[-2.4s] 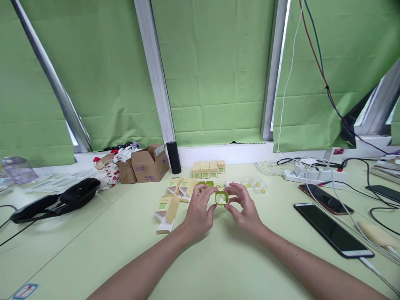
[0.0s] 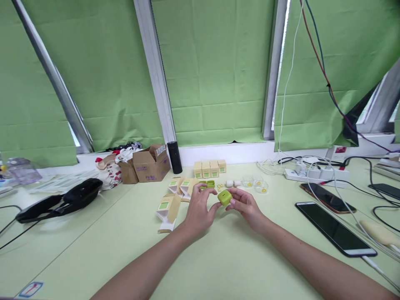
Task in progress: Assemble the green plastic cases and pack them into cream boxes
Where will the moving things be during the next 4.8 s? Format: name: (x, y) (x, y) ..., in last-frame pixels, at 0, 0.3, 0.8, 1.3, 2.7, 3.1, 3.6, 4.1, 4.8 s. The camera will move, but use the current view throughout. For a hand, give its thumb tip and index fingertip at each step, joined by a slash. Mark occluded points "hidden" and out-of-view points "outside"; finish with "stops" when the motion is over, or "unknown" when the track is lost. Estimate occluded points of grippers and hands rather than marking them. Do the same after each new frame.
green plastic case: (224, 197) (224, 202) (211, 191) (211, 190) (216, 194) (217, 195) (220, 199) (221, 200) (221, 202)
small yellow ring piece: hidden hidden hidden (220, 188) (230, 189) (229, 196) (223, 199) (224, 200) hidden
left hand: (217, 203)/(218, 194) (218, 208)/(229, 196) (210, 199)/(208, 185) (211, 199)/(208, 185) (216, 202)/(214, 188) (217, 203)/(217, 190) (219, 207)/(221, 192) (221, 208)/(223, 194) (221, 209)/(224, 195)
right hand: (230, 200)/(225, 192) (225, 201)/(222, 196) (231, 200)/(219, 195) (228, 197)/(219, 195) (230, 190)/(228, 192) (226, 198)/(227, 195) (229, 199)/(223, 198) (229, 199)/(224, 200) (229, 200)/(224, 203)

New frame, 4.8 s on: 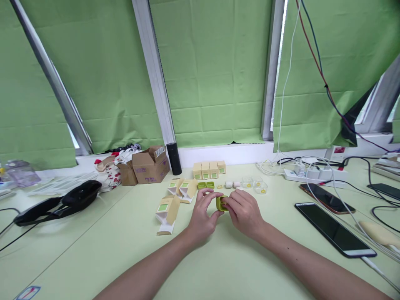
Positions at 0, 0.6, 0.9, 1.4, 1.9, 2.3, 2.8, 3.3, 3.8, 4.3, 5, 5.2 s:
left hand: (220, 211)/(223, 196) (219, 211)/(223, 197) (220, 211)/(223, 197) (220, 211)/(223, 197) (217, 207)/(220, 193) (221, 208)/(220, 191) (217, 199)/(217, 201) (218, 200)/(217, 205) stops
right hand: (228, 201)/(224, 204) (227, 202)/(224, 206) (227, 202)/(224, 206) (227, 202)/(223, 207) (230, 205)/(221, 197) (228, 206)/(222, 189) (229, 205)/(223, 192) stops

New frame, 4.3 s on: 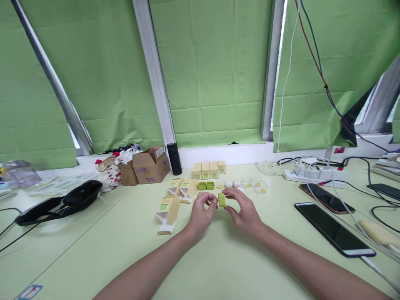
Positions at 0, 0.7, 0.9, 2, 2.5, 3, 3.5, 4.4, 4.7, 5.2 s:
left hand: (217, 199)/(216, 204) (216, 199)/(216, 204) (216, 199)/(216, 204) (212, 196)/(212, 201) (220, 208)/(220, 192) (218, 206)/(220, 193) (218, 206)/(220, 193) (217, 205)/(219, 193) (220, 203)/(218, 190) (216, 196)/(214, 193)

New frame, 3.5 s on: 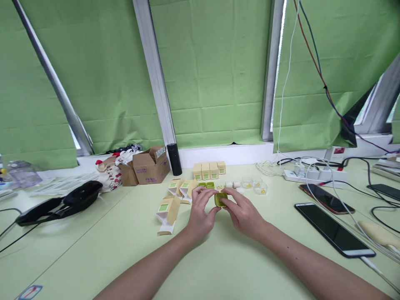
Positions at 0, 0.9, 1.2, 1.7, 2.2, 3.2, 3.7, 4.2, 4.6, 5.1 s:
green plastic case: (220, 199) (220, 199) (221, 197) (219, 195) (220, 201) (223, 205) (216, 196) (215, 194) stops
white plastic insert: (240, 190) (240, 190) (240, 190) (240, 190) (240, 190) (240, 190) (239, 191) (239, 190) (235, 186) (231, 189)
left hand: (218, 206)/(220, 194) (218, 205)/(219, 193) (220, 203)/(218, 190) (216, 196)/(214, 193) (218, 196)/(217, 204) (219, 210)/(227, 197) (216, 201)/(213, 188) (217, 200)/(213, 188) (214, 198)/(212, 188) (213, 198)/(210, 187)
right hand: (229, 205)/(217, 201) (230, 205)/(219, 201) (228, 207)/(224, 191) (230, 205)/(224, 192) (226, 207)/(221, 195) (225, 203)/(221, 194) (243, 192)/(239, 185) (243, 193)/(239, 189) (237, 184)/(234, 188) (232, 191)/(232, 188)

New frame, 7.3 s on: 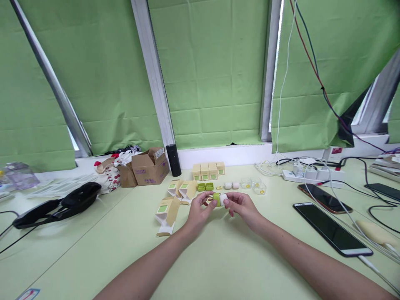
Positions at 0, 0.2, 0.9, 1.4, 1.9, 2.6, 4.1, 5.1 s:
left hand: (220, 202)/(215, 194) (220, 202)/(215, 195) (218, 199)/(215, 191) (220, 205)/(217, 188) (217, 199)/(214, 185) (222, 201)/(219, 189) (226, 203)/(225, 194) (224, 205)/(223, 193)
right hand: (223, 201)/(221, 200) (223, 201)/(221, 202) (223, 200)/(220, 194) (223, 200)/(223, 196) (221, 204)/(223, 195) (222, 208)/(216, 201) (224, 207)/(215, 199) (226, 209)/(218, 195)

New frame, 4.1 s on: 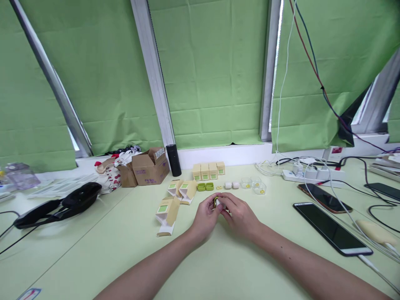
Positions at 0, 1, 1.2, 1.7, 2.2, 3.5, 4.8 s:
green plastic case: (216, 201) (218, 199) (219, 199) (221, 196) (222, 200) (214, 192) (206, 188)
white plastic insert: (221, 204) (219, 202) (219, 201) (224, 192) hidden hidden (211, 192)
clear plastic lid with yellow spot: (259, 188) (259, 188) (259, 188) (259, 188) (259, 188) (258, 187) (231, 192)
left hand: (226, 203)/(225, 194) (223, 205)/(222, 192) (223, 205)/(221, 192) (211, 200)/(211, 186) (212, 204)/(223, 196) (214, 197)/(212, 188) (208, 188)/(208, 188)
right hand: (224, 206)/(215, 199) (226, 209)/(218, 195) (226, 207)/(219, 195) (226, 196)/(226, 190) (226, 196)/(224, 194) (264, 192)/(262, 189) (235, 191)/(229, 189)

